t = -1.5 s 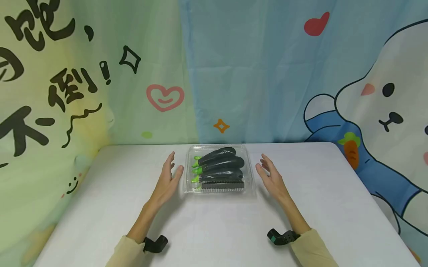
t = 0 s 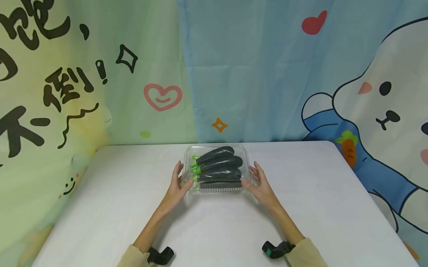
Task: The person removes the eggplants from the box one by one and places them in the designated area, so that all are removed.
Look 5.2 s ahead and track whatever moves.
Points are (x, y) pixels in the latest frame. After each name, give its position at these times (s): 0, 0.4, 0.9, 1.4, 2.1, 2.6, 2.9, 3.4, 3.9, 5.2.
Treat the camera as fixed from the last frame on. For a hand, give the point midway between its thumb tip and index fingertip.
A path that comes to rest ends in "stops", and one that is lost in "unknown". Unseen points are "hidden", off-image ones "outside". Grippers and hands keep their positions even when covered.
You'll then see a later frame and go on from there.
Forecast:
left hand: (191, 168) (193, 171) (195, 175) stops
right hand: (253, 169) (250, 172) (248, 175) (247, 176) unknown

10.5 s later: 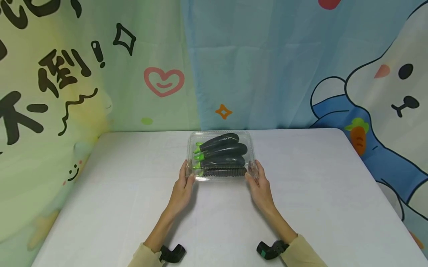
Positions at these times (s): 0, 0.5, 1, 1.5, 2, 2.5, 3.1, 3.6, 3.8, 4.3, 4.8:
clear plastic box lid: (221, 153) (220, 153) (220, 151) (218, 109) stops
left hand: (196, 165) (195, 166) (195, 166) (196, 166) (196, 164) (196, 160) (195, 156) (196, 155) (197, 154) stops
right hand: (256, 165) (257, 166) (257, 165) (257, 165) (256, 163) (254, 164) (255, 163) (255, 164) (255, 164) (257, 159) (237, 158)

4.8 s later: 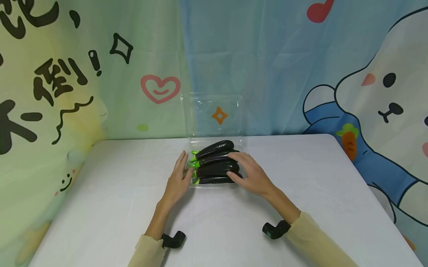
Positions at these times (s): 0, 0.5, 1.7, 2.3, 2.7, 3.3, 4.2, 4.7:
dark purple eggplant: (216, 169) (216, 169) (216, 170) (216, 167) (216, 166) (216, 156) (232, 145) (238, 141)
right hand: (233, 163) (218, 165) (209, 171) (213, 171) (214, 169) (218, 156) (235, 144) (241, 141)

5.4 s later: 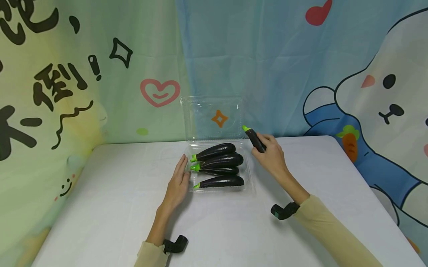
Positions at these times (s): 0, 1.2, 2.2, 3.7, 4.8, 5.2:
dark purple eggplant: (255, 139) (264, 145) (259, 147) (257, 149) stops
right hand: (260, 139) (269, 145) (264, 146) (261, 145) (232, 151) (225, 157)

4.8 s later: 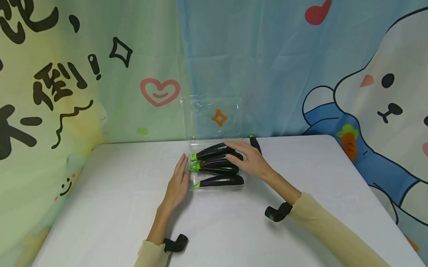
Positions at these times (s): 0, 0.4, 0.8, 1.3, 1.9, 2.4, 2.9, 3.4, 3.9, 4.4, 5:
dark purple eggplant: (219, 161) (219, 161) (219, 161) (219, 162) (218, 162) (218, 164) (218, 165) (217, 160) (224, 151) (235, 147) (260, 137)
right hand: (231, 150) (225, 156) (220, 158) (218, 161) (216, 161) (217, 162) (217, 164) (219, 160) (228, 153) (238, 149) (262, 137)

